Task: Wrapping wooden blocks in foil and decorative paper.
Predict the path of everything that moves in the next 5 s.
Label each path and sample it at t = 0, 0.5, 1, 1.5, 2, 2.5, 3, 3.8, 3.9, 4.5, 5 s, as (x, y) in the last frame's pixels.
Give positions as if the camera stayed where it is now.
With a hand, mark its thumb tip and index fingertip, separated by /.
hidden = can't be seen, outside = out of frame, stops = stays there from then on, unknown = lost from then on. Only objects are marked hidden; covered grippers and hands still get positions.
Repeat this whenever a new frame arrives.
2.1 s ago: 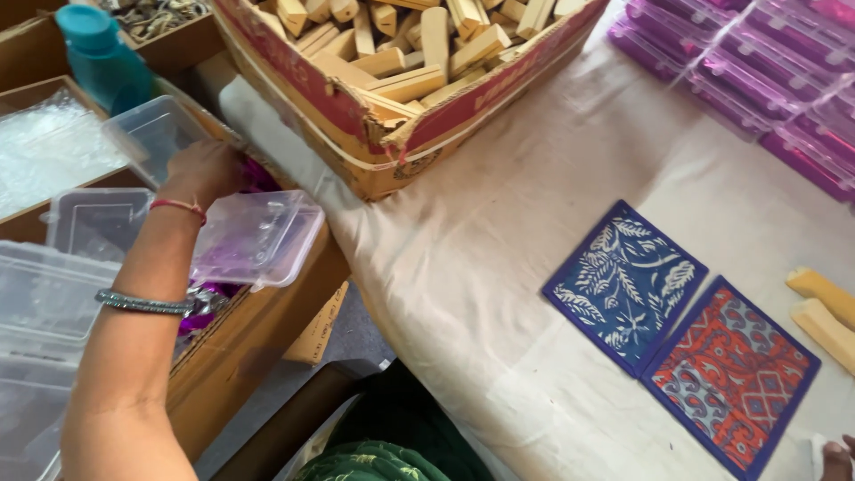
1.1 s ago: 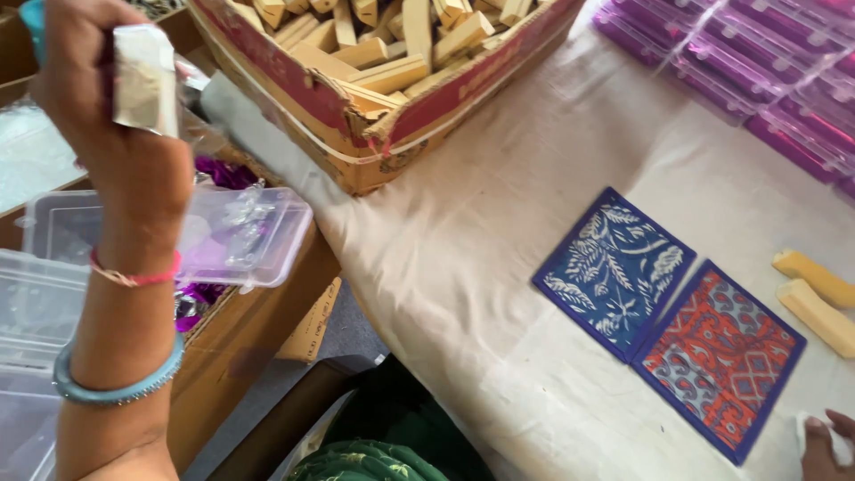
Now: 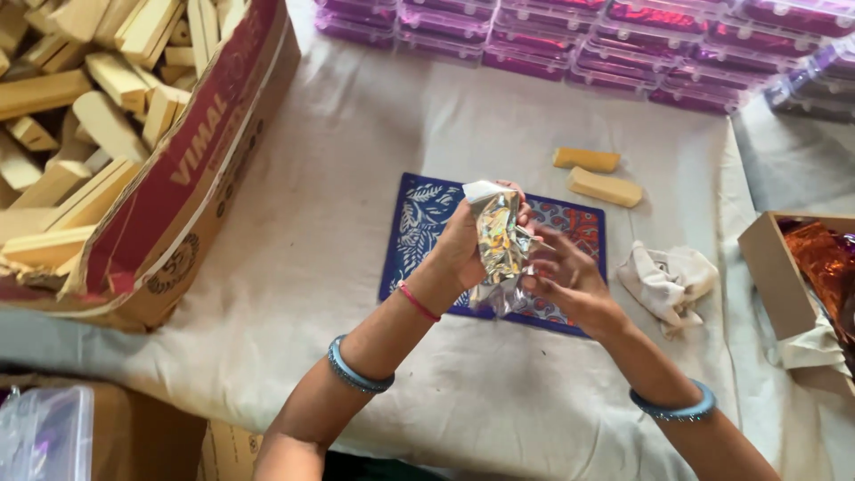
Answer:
silver and magenta foil sheet: (500, 243) (534, 238) (496, 242) (512, 252) (504, 250) (507, 265) (501, 257) (496, 252) (499, 249) (501, 244) (496, 226)
left hand: (499, 188)/(516, 199) (462, 182)/(493, 206) (486, 210)/(494, 219) (496, 223)/(504, 226) (459, 221)/(461, 207) (519, 271)/(517, 223) (491, 240)/(486, 206) (452, 313)/(475, 298) (479, 319)/(515, 298) (534, 314)/(516, 314) (503, 262)/(497, 268)
right hand: (533, 284)/(539, 230) (556, 248)/(555, 255) (539, 261)/(543, 241) (553, 248)/(559, 223) (562, 239)/(560, 214) (561, 237)/(567, 210) (521, 266)/(524, 230) (525, 258)/(532, 223) (525, 257)/(533, 222) (525, 257)/(534, 221) (520, 284)/(542, 261)

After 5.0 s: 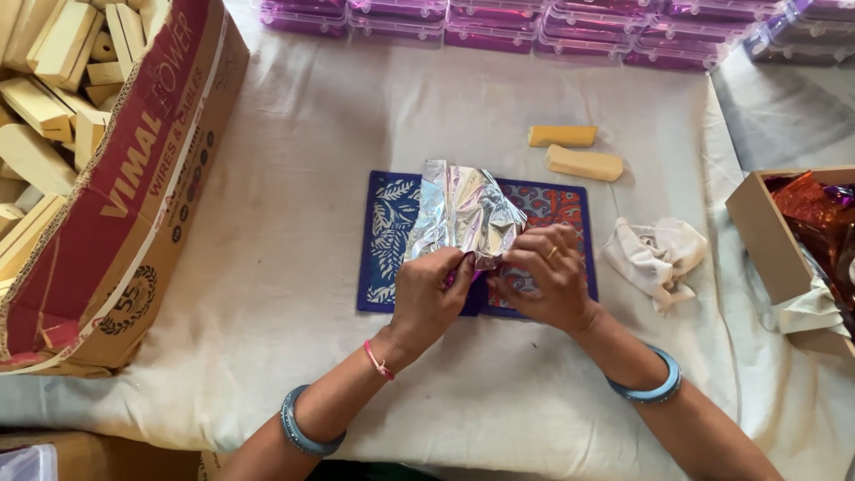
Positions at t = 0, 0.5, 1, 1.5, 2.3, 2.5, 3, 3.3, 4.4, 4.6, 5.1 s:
silver and magenta foil sheet: (462, 220) (445, 223) (449, 249) (462, 257) (484, 258) (474, 267) (473, 260) stops
pale wooden block: (584, 164) (584, 164) (584, 164) (584, 164) (584, 164) (584, 164) (584, 164) (584, 164) (578, 173) (545, 197) (480, 203)
left hand: (473, 258)/(467, 265) (480, 271)/(471, 279) (485, 307)/(481, 297) (511, 364)/(523, 313) (501, 329)/(501, 304) (494, 331)/(500, 299) (479, 296)/(478, 262) (494, 250)/(488, 209) (497, 263)/(489, 216) (496, 263)/(490, 214) (495, 265)/(490, 222)
right hand: (494, 279)/(513, 253) (496, 272)/(503, 252) (530, 248)/(521, 246) (497, 274)/(494, 226) (525, 237)/(528, 233) (504, 257)/(484, 242) (489, 253)/(496, 210) (499, 246)/(513, 206) (581, 189)/(591, 162) (552, 226)/(556, 202) (483, 226)/(488, 202)

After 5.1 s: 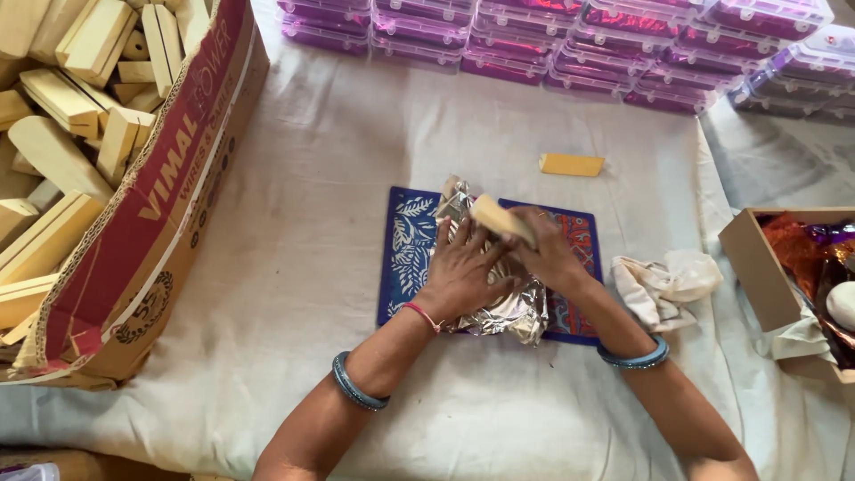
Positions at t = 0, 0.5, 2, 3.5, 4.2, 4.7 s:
left hand: (516, 282)/(510, 240) (519, 285)/(510, 238) (500, 343)/(511, 280) (456, 200)/(463, 197) (459, 204)/(462, 176) (458, 201)/(462, 183)
right hand: (504, 243)/(508, 220) (520, 252)/(522, 227) (503, 238)/(496, 207) (547, 219)/(545, 208) (529, 235)/(542, 208) (510, 248)/(521, 220)

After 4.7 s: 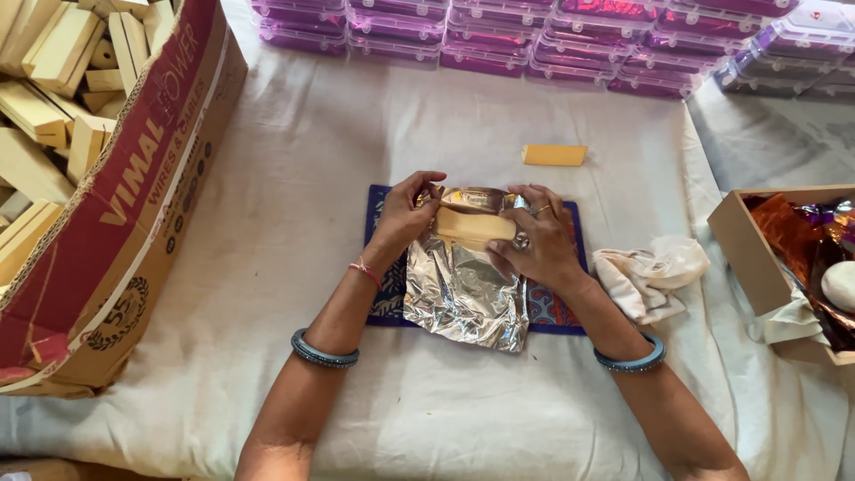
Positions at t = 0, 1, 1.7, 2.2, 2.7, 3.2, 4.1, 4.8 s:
left hand: (440, 198)/(444, 179) (428, 223)/(437, 211) (432, 233)/(434, 229) (431, 233)/(431, 228) (458, 252)/(461, 210) (453, 231)/(457, 222) (433, 231)/(431, 224) (458, 236)/(463, 206)
right hand: (494, 242)/(504, 214) (528, 232)/(524, 222) (529, 237)/(520, 234) (498, 244)/(506, 208) (509, 246)/(509, 239) (508, 244)/(512, 239) (506, 236)/(509, 213) (504, 236)/(512, 202)

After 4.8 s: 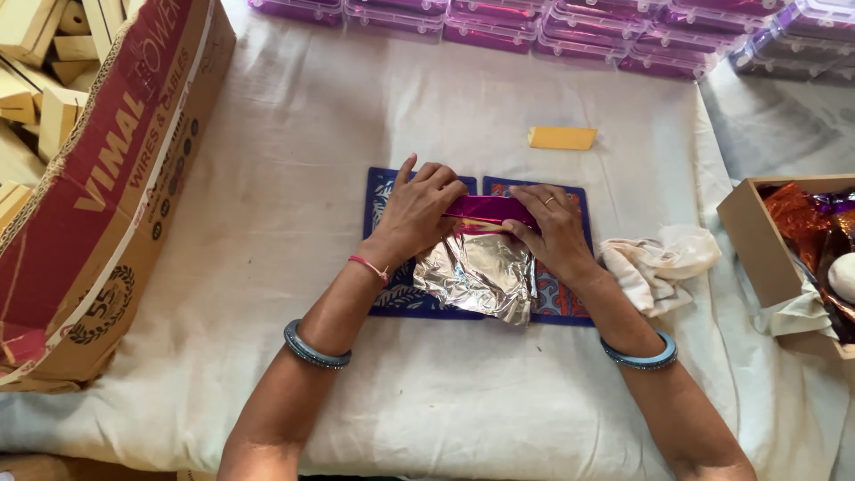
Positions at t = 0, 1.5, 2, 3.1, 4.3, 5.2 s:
silver and magenta foil sheet: (478, 257) (477, 253) (474, 251) (473, 248) (458, 222) (448, 221)
left hand: (457, 224)/(462, 192) (453, 225)/(454, 195) (448, 221)/(449, 186) (447, 215)/(454, 195) (487, 325)/(490, 273) (495, 329)/(499, 278)
right hand: (505, 224)/(514, 189) (501, 231)/(512, 203) (505, 226)/(510, 201) (493, 235)/(500, 213) (493, 230)/(507, 206) (488, 231)/(492, 222)

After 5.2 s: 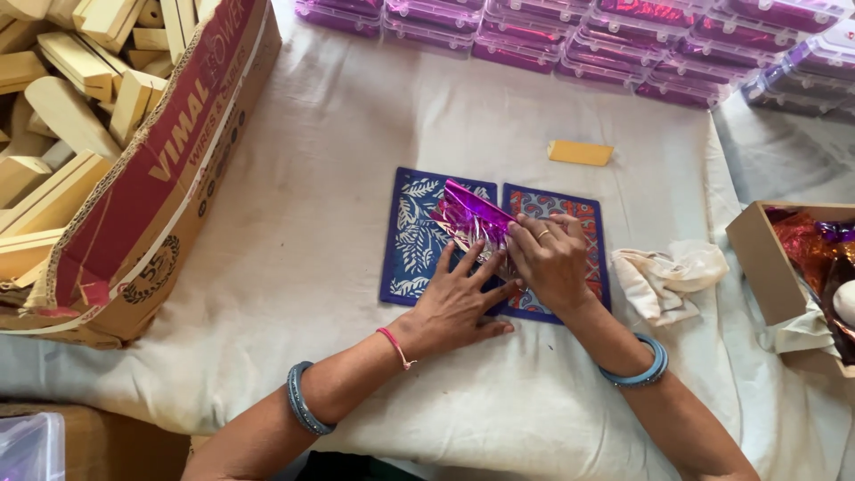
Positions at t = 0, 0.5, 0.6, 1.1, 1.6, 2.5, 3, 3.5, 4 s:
silver and magenta foil sheet: (474, 224) (470, 224) (480, 227) (481, 225) (492, 236) (483, 242) (487, 238) (486, 240) (494, 240)
left hand: (513, 330)/(519, 282) (510, 329)/(515, 284) (503, 316)/(506, 279) (440, 221)/(430, 193) (471, 236)/(486, 201) (456, 251)/(459, 225) (464, 213)/(427, 221) (446, 206)/(436, 215) (510, 257)/(513, 208)
right hand: (512, 236)/(517, 227) (502, 247)/(502, 230) (502, 242)/(510, 218) (501, 245)/(517, 220) (506, 248)/(512, 232) (498, 264)/(502, 226) (505, 266)/(507, 227) stops

